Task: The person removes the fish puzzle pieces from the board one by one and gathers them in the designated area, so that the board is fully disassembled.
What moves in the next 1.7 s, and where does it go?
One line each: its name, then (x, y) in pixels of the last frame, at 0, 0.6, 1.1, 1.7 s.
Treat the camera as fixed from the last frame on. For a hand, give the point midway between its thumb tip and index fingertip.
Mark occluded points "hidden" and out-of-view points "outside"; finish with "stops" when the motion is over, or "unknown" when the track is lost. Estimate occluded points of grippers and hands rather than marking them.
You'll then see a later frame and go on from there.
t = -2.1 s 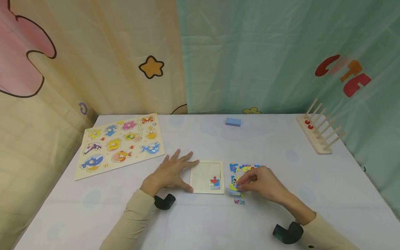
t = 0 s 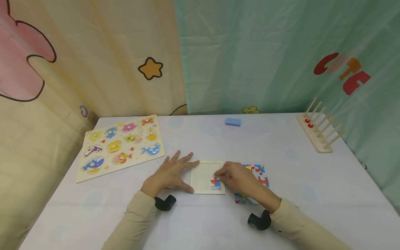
red and blue corner jigsaw piece: (216, 184) (216, 185) (249, 189) (270, 196)
right hand: (217, 178) (216, 182) (248, 186) (270, 194)

